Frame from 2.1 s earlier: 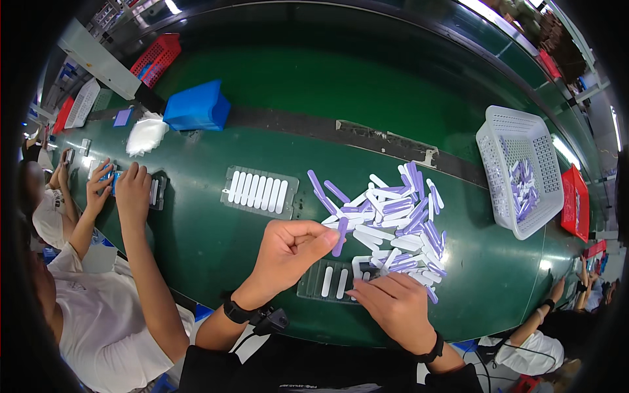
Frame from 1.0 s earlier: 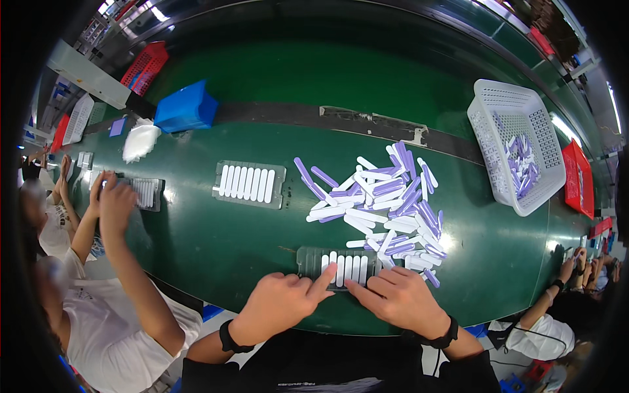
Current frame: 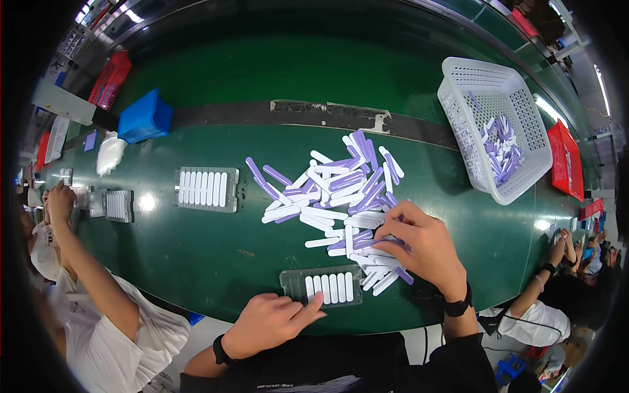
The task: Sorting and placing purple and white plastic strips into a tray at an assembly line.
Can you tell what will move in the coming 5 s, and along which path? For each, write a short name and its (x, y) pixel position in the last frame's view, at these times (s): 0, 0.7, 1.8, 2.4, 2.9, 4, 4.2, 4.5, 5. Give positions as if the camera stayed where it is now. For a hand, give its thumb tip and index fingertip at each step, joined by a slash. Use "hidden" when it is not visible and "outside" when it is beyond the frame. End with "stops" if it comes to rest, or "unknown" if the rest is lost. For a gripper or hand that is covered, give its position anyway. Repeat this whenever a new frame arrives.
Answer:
clear plastic slotted tray: (321, 287) (321, 287) (321, 287) (321, 287) (321, 287) (321, 287) (325, 286) (314, 286) (175, 190)
clear plastic slotted tray: hidden hidden (172, 243) (172, 243) (172, 243) (172, 243) (172, 243) (172, 243) (194, 262)
purple and white plastic strip: hidden (357, 231) (352, 221) (305, 270) (298, 282) (305, 288) (305, 288) hidden hidden
purple and white plastic strip: (376, 242) (416, 198) (383, 206) (382, 221) (310, 283) (311, 281) (313, 287) hidden hidden
left hand: (314, 315)/(320, 294) (361, 238)/(350, 230) (356, 213)/(363, 218) (299, 279)/(309, 267) (293, 296)/(297, 284) (314, 315)/(312, 289) (311, 313)/(309, 293) (301, 313)/(296, 303) (224, 275)/(189, 262)
right hand: (379, 246)/(383, 237) (421, 209)/(419, 200) (393, 216)/(387, 213) (392, 228)/(383, 222) (334, 279)/(314, 276) (338, 314)/(323, 296) (346, 308)/(329, 275) (335, 305)/(319, 262) (183, 209)/(168, 158)

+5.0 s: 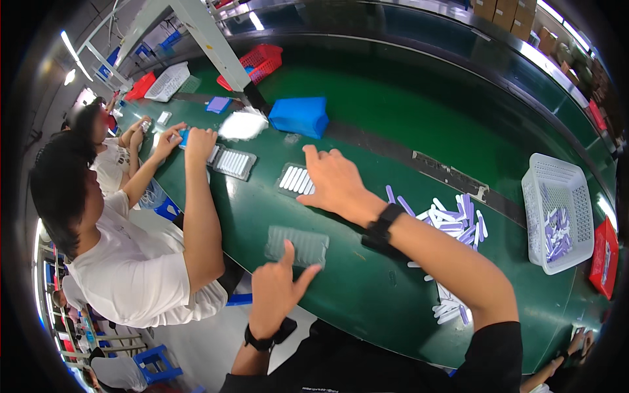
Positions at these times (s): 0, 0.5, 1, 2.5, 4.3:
clear plastic slotted tray: (305, 183) (290, 178) stops
clear plastic slotted tray: (297, 247) (380, 295) (397, 302) stops
purple and white plastic strip: hidden hidden (479, 261) (456, 217) (436, 230)
left hand: (318, 268)/(288, 246) (363, 318)/(359, 279) (393, 251)/(388, 244) (413, 242)/(404, 239) (421, 229)/(416, 241)
right hand: (305, 201)/(310, 155) (389, 212)/(393, 193) (486, 264)/(489, 256) (459, 228)/(460, 230) (442, 245)/(435, 244)

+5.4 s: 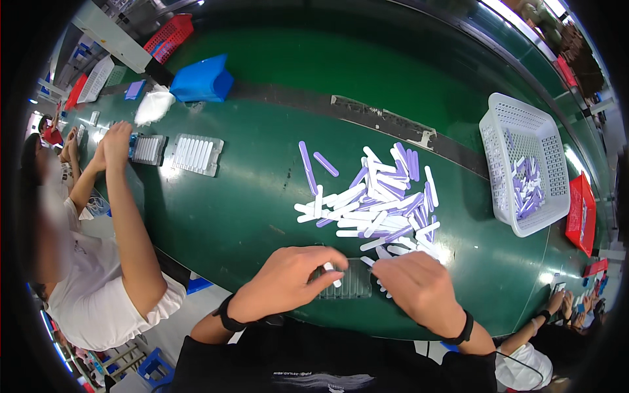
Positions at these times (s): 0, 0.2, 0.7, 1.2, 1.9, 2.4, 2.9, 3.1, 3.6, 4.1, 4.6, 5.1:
purple and white plastic strip: (332, 274) (344, 267) (354, 276) stops
purple and white plastic strip: (369, 262) (362, 265) (360, 277) stops
purple and white plastic strip: hidden hidden hidden hidden (368, 238) (367, 241) (367, 219) (351, 225) (327, 263) (328, 273) (325, 280) (330, 281)
purple and white plastic strip: hidden hidden hidden hidden (404, 214) (406, 210) (393, 228) (384, 232) (364, 251) (341, 272) (345, 281) (345, 281)
left hand: (343, 276)/(343, 266) (347, 277)/(344, 259) (340, 301)/(351, 276) (340, 302)/(348, 288) (367, 246)/(362, 234) (361, 246)/(351, 244) (361, 235)/(352, 237) (349, 239)/(339, 241) (323, 275)/(322, 265) (329, 304)/(330, 278) (312, 307)/(325, 296) (316, 239)/(327, 216)
right hand: (387, 276)/(383, 267) (374, 292)/(367, 277) (371, 304)/(365, 296) (406, 245)/(407, 237) (411, 221)/(418, 219) (411, 219)/(408, 218) (400, 237)/(398, 235) (390, 244)/(391, 243) (374, 254)/(375, 253) (347, 303)/(347, 282) (376, 277)/(376, 273) (418, 216)/(419, 210)

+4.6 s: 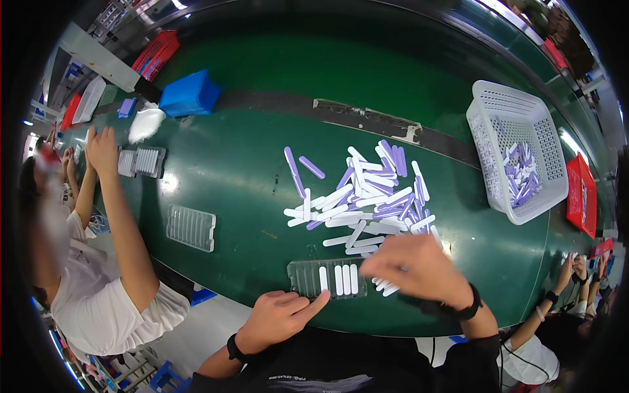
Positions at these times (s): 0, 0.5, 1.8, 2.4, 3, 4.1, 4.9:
purple and white plastic strip: hidden hidden (359, 215) (306, 275) (318, 273) (318, 281) (318, 281)
purple and white plastic strip: hidden (405, 204) (380, 221) (343, 267) (333, 277) stops
purple and white plastic strip: hidden hidden hidden hidden hidden (309, 163) (368, 205)
purple and white plastic strip: hidden hidden hidden hidden hidden (394, 219) (375, 221)
left hand: (313, 308)/(324, 296) (310, 239)/(319, 216) (349, 226)/(343, 230) (293, 266)/(294, 267) (322, 297)/(319, 276) (306, 167)/(293, 170) (355, 218)/(365, 219)
right hand: (372, 274)/(373, 270) (413, 211)/(414, 205) (379, 237)/(378, 229) (356, 275)/(355, 268) (352, 302)/(346, 283) (399, 226)/(405, 219) (377, 230)/(378, 216)

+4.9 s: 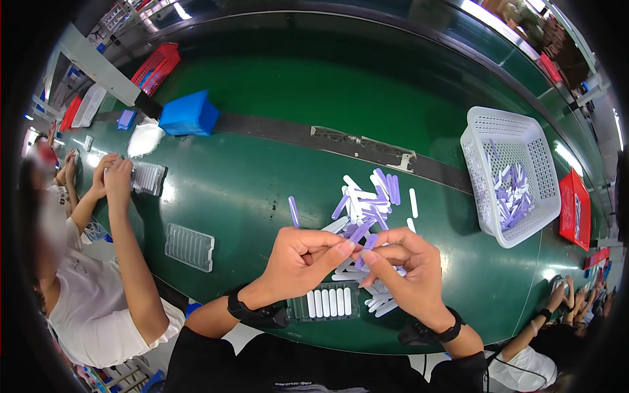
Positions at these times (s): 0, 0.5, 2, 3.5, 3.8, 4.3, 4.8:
clear plastic slotted tray: (324, 302) (324, 302) (324, 302) (311, 304) (312, 307) (310, 323) (312, 325)
purple and white plastic strip: (325, 303) (325, 303) hidden hidden hidden (317, 324) (320, 327)
purple and white plastic strip: (359, 234) (359, 236) (303, 295) (294, 306) hidden hidden hidden
purple and white plastic strip: (366, 250) (365, 249) (318, 300) (301, 305) hidden hidden hidden
left hand: (347, 247)/(356, 247) (349, 247)/(358, 250) (303, 324)/(304, 298) (308, 319)/(294, 293) (304, 318)/(288, 303) (277, 327)/(297, 308) (256, 338)/(301, 316)
right hand: (368, 258)/(368, 245) (369, 254)/(366, 245) (330, 329)/(317, 298) (320, 320)/(307, 292) (324, 315)/(346, 296) (350, 316)/(356, 318) (353, 318)/(370, 329)

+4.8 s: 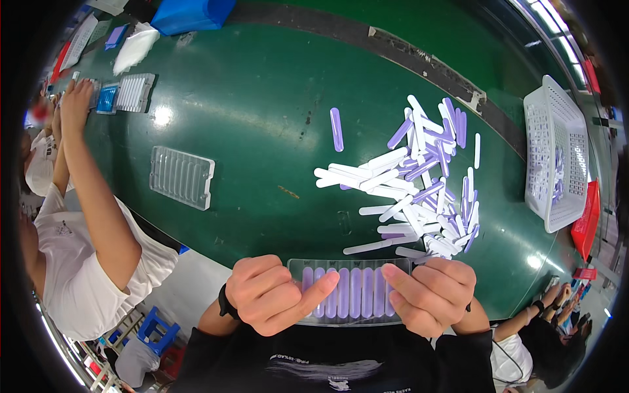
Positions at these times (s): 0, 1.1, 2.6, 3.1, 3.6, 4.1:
clear plastic slotted tray: (349, 292) (352, 295) (326, 221) (356, 211) (353, 211) (349, 227)
purple and white plastic strip: (356, 293) (359, 297) (309, 274) (309, 274) (278, 268) (349, 235)
left hand: (268, 301)/(332, 277) (303, 290)/(327, 284) (293, 233)/(299, 218) (310, 275)/(291, 239) (299, 260)/(289, 255) (333, 233)/(320, 199)
right hand: (396, 283)/(414, 298) (400, 289)/(409, 296) (341, 226)/(352, 204) (373, 217)/(379, 195) (368, 219)/(380, 197) (355, 231)/(365, 209)

